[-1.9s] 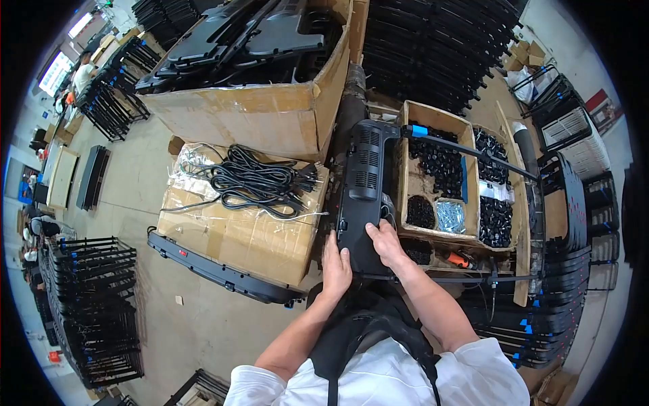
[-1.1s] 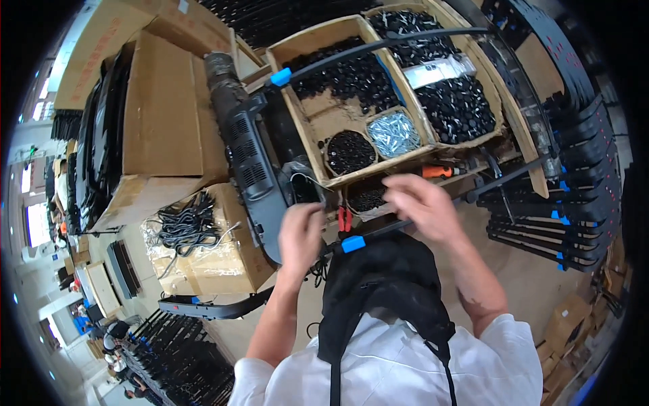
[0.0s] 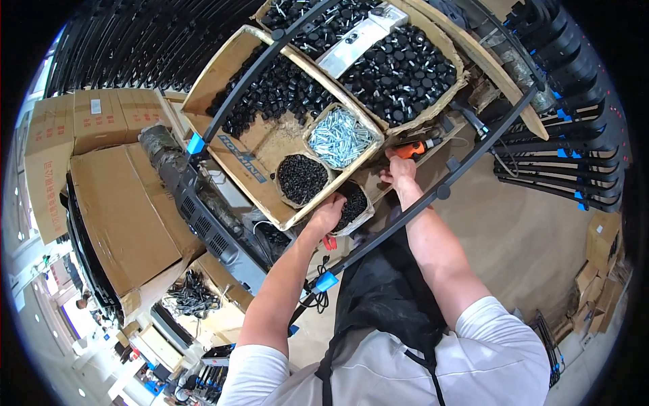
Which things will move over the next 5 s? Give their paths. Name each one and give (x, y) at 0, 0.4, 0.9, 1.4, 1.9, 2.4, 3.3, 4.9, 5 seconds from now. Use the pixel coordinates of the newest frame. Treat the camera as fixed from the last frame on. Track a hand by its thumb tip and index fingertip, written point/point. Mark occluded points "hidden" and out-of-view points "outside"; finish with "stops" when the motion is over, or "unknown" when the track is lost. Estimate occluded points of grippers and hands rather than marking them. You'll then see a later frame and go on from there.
orange pneumatic screwdriver: (408, 151) (427, 155) (438, 242) (424, 283) (304, 299) (224, 285) (200, 271) (345, 321) (347, 321)
handful of small black screws: (342, 206) (342, 208) (330, 226) (320, 244) (301, 281) (258, 275) (277, 270) (348, 296) (349, 296)
left hand: (342, 203)/(342, 200) (344, 196)/(348, 201) (332, 212)/(335, 224) (315, 223)/(326, 219) (279, 271)/(286, 265) (240, 266)/(244, 260) (264, 262)/(269, 254) (325, 287)/(330, 282) (326, 286)/(332, 282)
right hand: (386, 150)/(387, 159) (410, 153)/(410, 155) (426, 245)/(430, 223) (403, 286)/(408, 243) (305, 299)/(283, 271) (229, 296)/(206, 272) (208, 279)/(191, 266) (345, 323)/(320, 310) (347, 323)/(322, 311)

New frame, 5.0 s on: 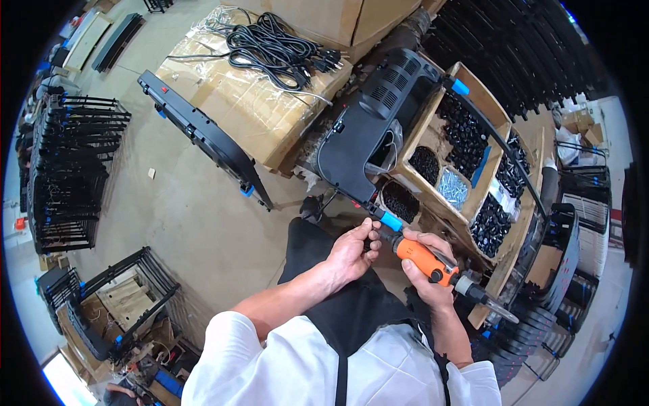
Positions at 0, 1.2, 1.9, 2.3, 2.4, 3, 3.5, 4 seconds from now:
orange pneumatic screwdriver: (427, 263) (400, 224) (400, 225) (393, 217) (387, 212) (371, 206) (369, 201) (387, 175)
handful of small black screws: (367, 246) (352, 234) (344, 218) (346, 222) (343, 225) (330, 224) (330, 216) (337, 184)
left hand: (366, 219)/(377, 224) (357, 220)/(365, 229) (344, 196)/(351, 203) (344, 199)/(354, 209) (340, 202)/(349, 213) (332, 201)/(344, 205) (332, 192)/(343, 201) (333, 159)/(345, 163)
right hand: (405, 263)/(419, 236) (378, 224)/(385, 205) (377, 228)/(388, 199) (368, 221)/(378, 192) (365, 215)/(374, 186) (351, 208)/(355, 188) (348, 206)/(354, 181) (361, 183)/(370, 148)

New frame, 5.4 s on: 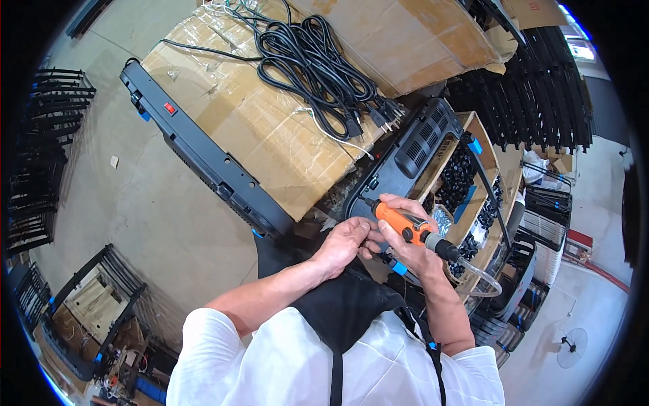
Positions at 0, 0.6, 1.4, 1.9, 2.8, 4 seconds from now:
orange pneumatic screwdriver: (406, 224) (462, 222) (512, 146) (493, 138) (507, 142) (490, 118)
handful of small black screws: (363, 242) (383, 211) (447, 182) (440, 171) (450, 142) (453, 158)
left hand: (368, 222)/(379, 229) (383, 184)/(391, 192) (451, 166)/(454, 174) (446, 156)/(448, 160) (445, 121)/(451, 127) (452, 142)/(456, 148)
right hand: (383, 225)/(389, 205) (440, 224)/(453, 197) (503, 143)/(507, 131) (483, 137)/(485, 127) (496, 139)/(501, 124) (478, 116)/(480, 108)

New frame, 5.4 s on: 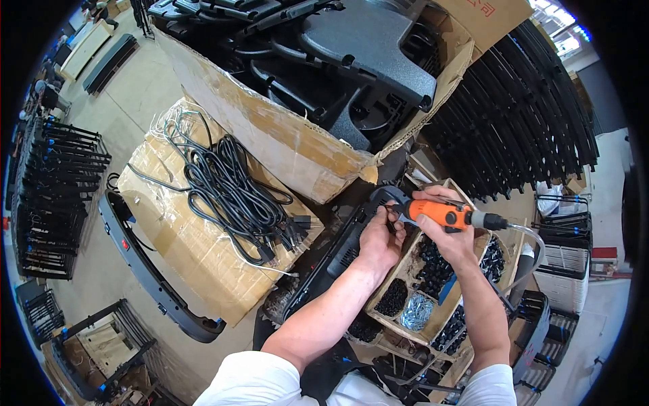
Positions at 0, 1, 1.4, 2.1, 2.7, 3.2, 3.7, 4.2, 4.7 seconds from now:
black metal frame with vented plastic housing: (333, 269) (333, 269) (333, 269) (333, 269) (333, 269) (346, 269) (321, 277) (35, 282) (161, 301)
orange pneumatic screwdriver: (440, 214) (409, 192) (411, 180) outside (389, 342) (394, 341) stops
handful of small black screws: (391, 226) (366, 309) (351, 328) hidden hidden hidden hidden hidden hidden
left hand: (382, 206)/(393, 206) (368, 294)/(379, 294) (357, 313)/(366, 314) (376, 351)/(371, 342) (368, 357)/(347, 351) (375, 373)/(368, 367) (336, 364)/(343, 364) (108, 343)/(117, 327) (116, 263)/(116, 255)
right hand: (421, 219)/(430, 190) (388, 200)/(392, 184) (391, 192)/(400, 173) outside (383, 341)/(376, 339) (472, 273)/(476, 262) (505, 254)/(502, 254) unknown

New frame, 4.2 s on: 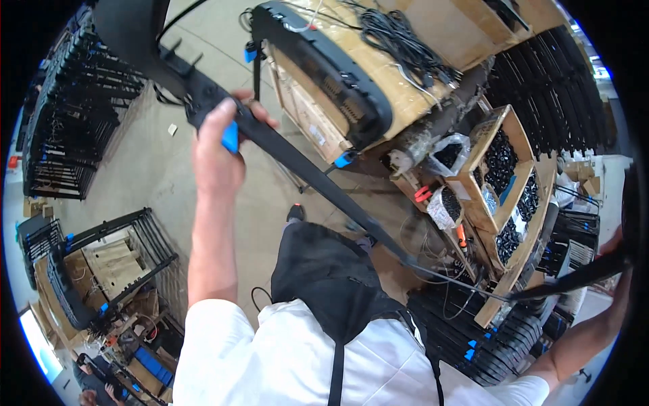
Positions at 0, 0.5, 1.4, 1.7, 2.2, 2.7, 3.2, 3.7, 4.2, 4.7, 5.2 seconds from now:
black metal frame with vented plastic housing: (132, 25) (287, 116) (338, 100) stops
black metal frame with blue clips and red switch: hidden hidden hidden (462, 382) (462, 392) (407, 388) (447, 332) (492, 228) (461, 207) (465, 217) (465, 217)
black pneumatic drill with air hose: hidden hidden hidden hidden hidden hidden hidden (489, 277) (494, 293) (466, 277) (475, 321)
left hand: (232, 110)/(253, 101) (214, 94)/(214, 88) (257, 202)/(257, 198) (298, 218)/(295, 220) (426, 288)/(422, 283) outside/(410, 402) (461, 338)/(459, 332) (416, 150)/(414, 154) (382, 132)/(374, 122) (440, 146)/(439, 136) (518, 263)/(515, 261)

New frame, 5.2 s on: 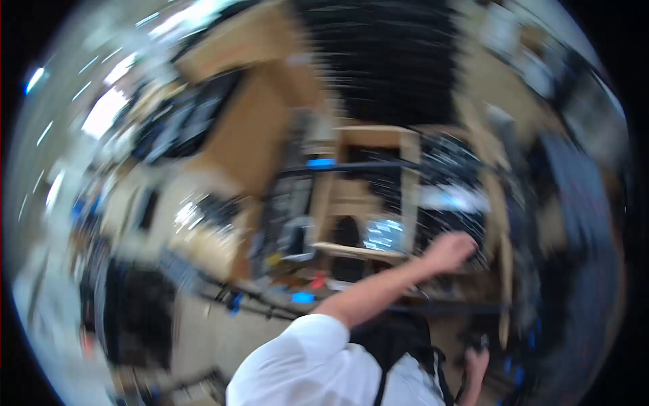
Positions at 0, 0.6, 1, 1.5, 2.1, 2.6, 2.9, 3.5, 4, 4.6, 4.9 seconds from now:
black pneumatic drill with air hose: (477, 342) (558, 308) (557, 304) (555, 305) (564, 212) (532, 137) (531, 137) (527, 141) (526, 130) (412, 130) (411, 130)
left hand: (466, 244)/(467, 244) (565, 297)/(558, 305) (561, 297)/(555, 303) (559, 300)/(556, 304) (567, 200)/(566, 211) (532, 122)/(535, 133) (531, 126)/(533, 135) (527, 129)/(529, 138) (528, 120)/(530, 128) (415, 113)/(421, 123) (414, 115)/(420, 124)
right hand: (468, 348)/(470, 345) (545, 313)/(542, 319) (542, 311)/(541, 313) (534, 317)/(532, 324) (550, 226)/(551, 235) (526, 148)/(529, 156) (525, 150)/(530, 161) (521, 158)/(523, 162) (524, 151)/(526, 156) (418, 145)/(426, 156) (414, 146)/(422, 157)

